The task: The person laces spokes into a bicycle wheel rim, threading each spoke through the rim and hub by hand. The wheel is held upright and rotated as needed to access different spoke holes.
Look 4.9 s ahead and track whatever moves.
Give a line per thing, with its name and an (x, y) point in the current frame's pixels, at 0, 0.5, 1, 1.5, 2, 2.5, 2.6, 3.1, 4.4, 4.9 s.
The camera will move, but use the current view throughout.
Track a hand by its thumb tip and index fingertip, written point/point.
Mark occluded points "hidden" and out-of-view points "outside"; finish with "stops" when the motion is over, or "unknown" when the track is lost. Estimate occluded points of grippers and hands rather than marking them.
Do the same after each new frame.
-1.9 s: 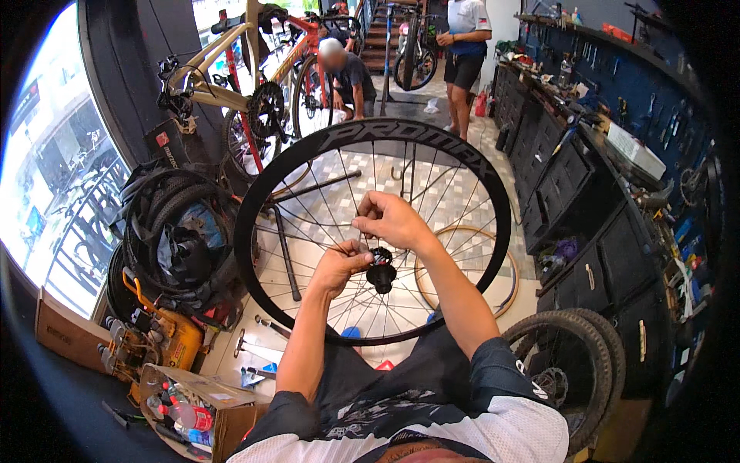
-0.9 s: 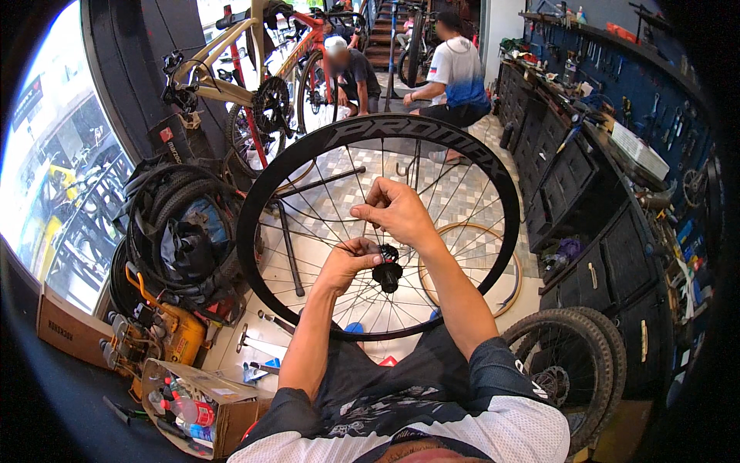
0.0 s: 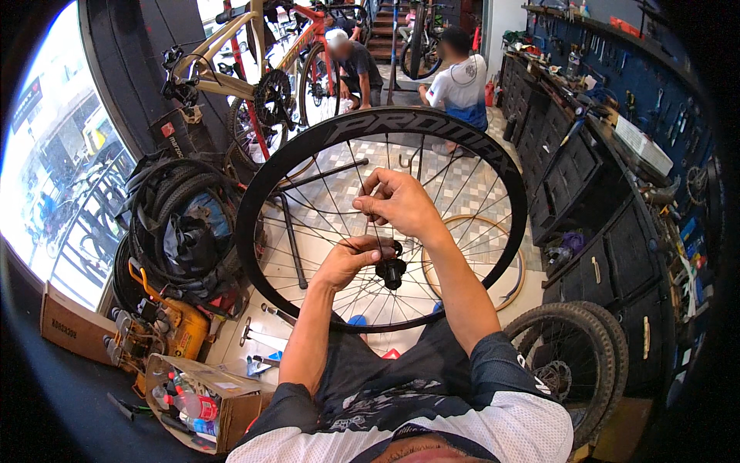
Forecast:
thin black spoke: (369, 206) (367, 205) (367, 208) (375, 215) (413, 196) (414, 189) (409, 192) (400, 189) (397, 194) (396, 185)
right hand: (356, 203)/(364, 199) (353, 204)/(364, 197) (361, 200)/(358, 199) (370, 217)/(377, 215) (406, 200)/(412, 191) (407, 202)/(412, 194) (399, 205)/(404, 199) (386, 206)/(394, 200) (396, 186)/(396, 181) (390, 179)/(396, 175)

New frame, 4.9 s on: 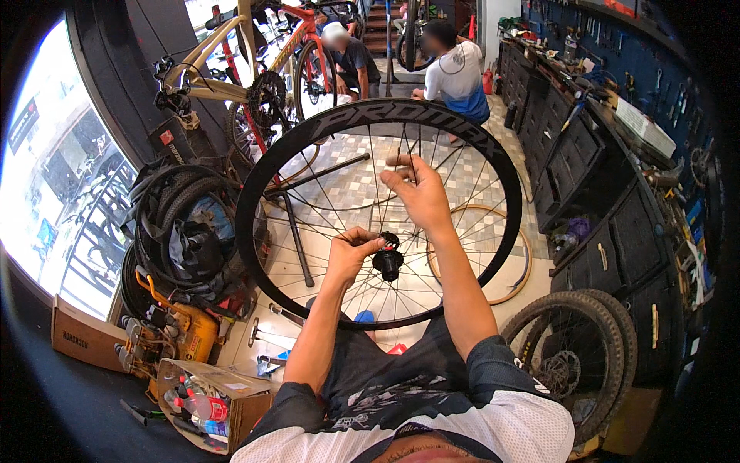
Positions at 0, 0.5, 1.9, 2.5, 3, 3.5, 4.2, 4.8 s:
thin black spoke: (391, 179) (388, 188) (428, 318) (391, 317) (393, 305) (386, 266) (427, 254) (410, 219)
right hand: (384, 174)/(390, 170) (382, 183)/(392, 181) (399, 281)/(400, 274) (381, 272)/(384, 256) (402, 363)/(393, 346) (381, 270)/(386, 259) (461, 273)/(450, 270) (420, 226)/(411, 228)

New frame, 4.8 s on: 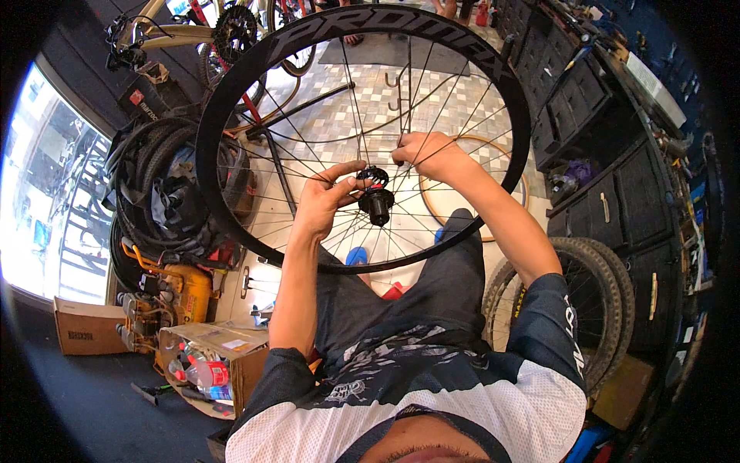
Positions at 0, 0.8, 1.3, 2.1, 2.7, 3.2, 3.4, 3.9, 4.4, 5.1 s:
thin black spoke: (400, 150) (394, 147) (388, 152) (388, 158) (389, 160) (387, 164) (381, 165) (376, 165) (384, 164) (383, 167)
right hand: (412, 158)/(402, 160) (409, 159)/(391, 159) (404, 165)/(384, 166) (400, 168)/(386, 168) (395, 170)/(387, 167) (393, 177)/(387, 176) (387, 176)/(381, 174) (381, 183)/(375, 173) (396, 175)/(384, 171) (401, 175)/(384, 177)

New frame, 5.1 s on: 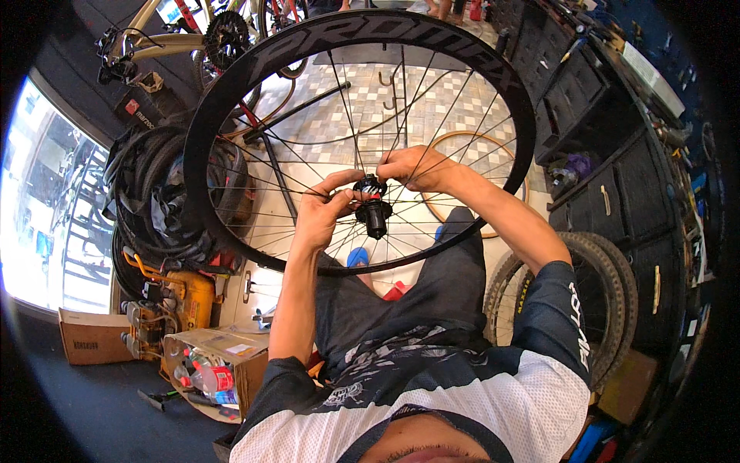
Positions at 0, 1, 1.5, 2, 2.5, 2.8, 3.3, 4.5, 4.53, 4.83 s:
thin black spoke: (380, 169) (379, 199) (377, 200) (373, 210) (365, 251) (373, 270) (401, 135) (349, 116) (349, 116) (346, 110)
left hand: (353, 192)/(360, 176) (350, 184)/(358, 169) (352, 182)/(358, 167) (351, 175)/(352, 162) (351, 171)/(353, 159) (351, 170)/(352, 160) (351, 168)/(348, 163) (357, 174)/(360, 163) stops
right hand: (398, 177)/(381, 179) (381, 195)/(405, 178) (379, 205)/(382, 195) (387, 220)/(376, 212) (373, 317)/(355, 315) (397, 307)/(381, 296) (412, 96)/(402, 95) (335, 96)/(332, 69) (334, 98)/(330, 71) (362, 97)/(329, 90)

